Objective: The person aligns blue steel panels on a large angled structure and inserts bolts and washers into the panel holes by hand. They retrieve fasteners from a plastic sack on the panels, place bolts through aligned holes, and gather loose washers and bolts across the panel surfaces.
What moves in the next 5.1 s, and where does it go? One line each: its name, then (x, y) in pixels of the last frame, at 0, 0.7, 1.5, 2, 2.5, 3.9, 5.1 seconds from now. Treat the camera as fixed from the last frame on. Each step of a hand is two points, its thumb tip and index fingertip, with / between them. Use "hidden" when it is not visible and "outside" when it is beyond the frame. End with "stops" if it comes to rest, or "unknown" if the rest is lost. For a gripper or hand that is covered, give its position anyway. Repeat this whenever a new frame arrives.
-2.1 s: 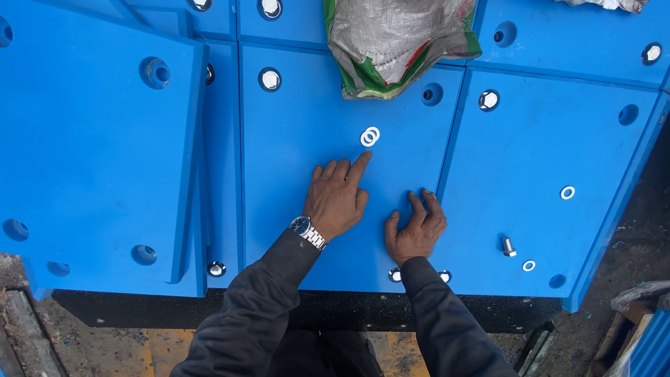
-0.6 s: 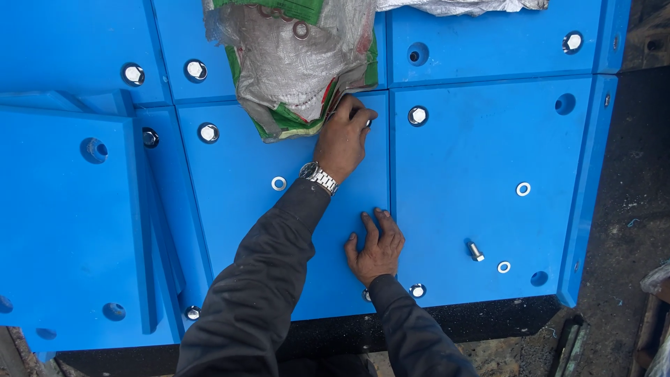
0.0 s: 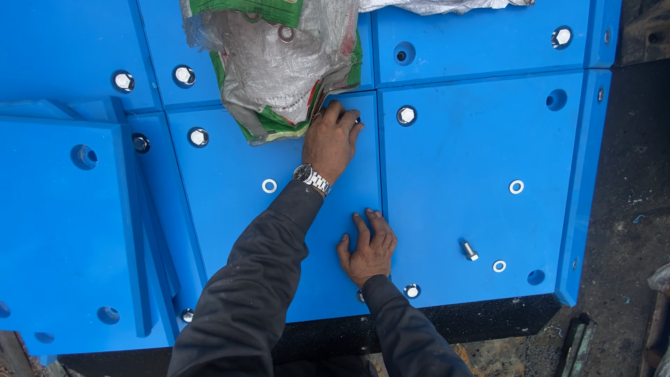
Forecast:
grey and green woven sack: (281, 65) (281, 65) (281, 65) (281, 65) (281, 65) (281, 65) (207, 17)
left hand: (364, 129)/(355, 114) (351, 130)/(356, 119) (343, 131)/(351, 121) (348, 132)/(348, 123) (245, 212)/(231, 195) (235, 215)/(228, 204) (222, 209)/(216, 200)
right hand: (347, 236)/(357, 214) (346, 237)/(357, 215) (347, 236)/(358, 215) (348, 236)/(358, 215) (360, 127)/(362, 111) (361, 127)/(365, 89) (220, 77)/(238, 86)

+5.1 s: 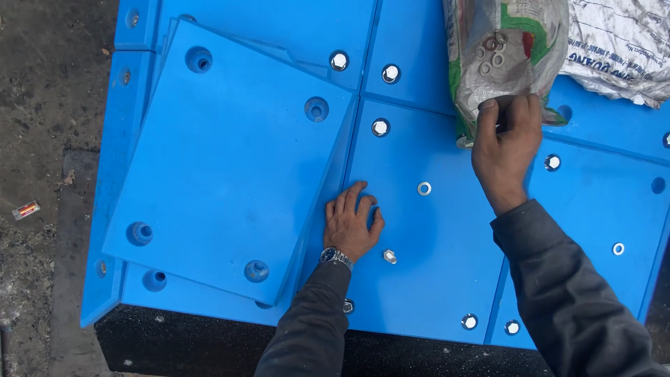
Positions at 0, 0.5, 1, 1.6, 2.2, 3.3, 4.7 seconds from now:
grey and green woven sack: (505, 61) (499, 54) (521, 58) (540, 84) stops
white printed sack: (618, 47) (618, 47) (618, 47) (618, 47) (618, 47) hidden (653, 29)
handful of steel washers: hidden hidden (502, 99) (471, 167) (440, 234) stops
small bunch of steel washers: (492, 52) (492, 52) (492, 52) (492, 52) (492, 52) (499, 120) (461, 223)
left hand: (378, 211)/(372, 202) (384, 203)/(377, 199) (385, 203)/(377, 200) (388, 201)/(380, 198) (383, 202)/(374, 201) stops
right hand: (477, 105)/(484, 116) (474, 48)/(478, 37) (469, 94)/(476, 81) (422, 216)/(435, 221) (507, 137)/(508, 123) (502, 121)/(502, 108) (631, 61)/(646, 69)

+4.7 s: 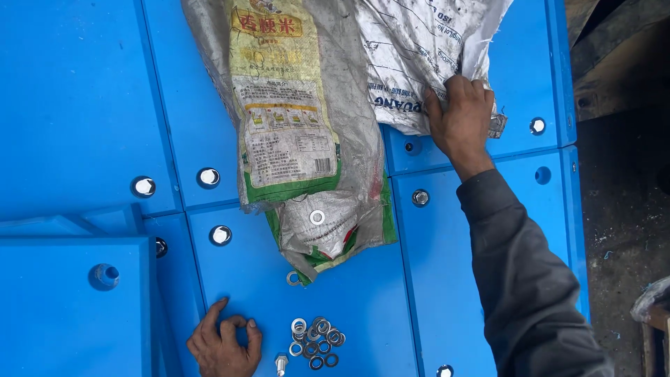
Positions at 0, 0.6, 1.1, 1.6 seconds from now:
white printed sack: (429, 58) (433, 182) (413, 202) (413, 202)
left hand: (248, 323)/(240, 326) (255, 312)/(246, 315) (254, 319)/(244, 324) outside/(241, 375)
right hand: (427, 93)/(445, 96) (403, 246)/(412, 256) (450, 294)/(457, 281) outside

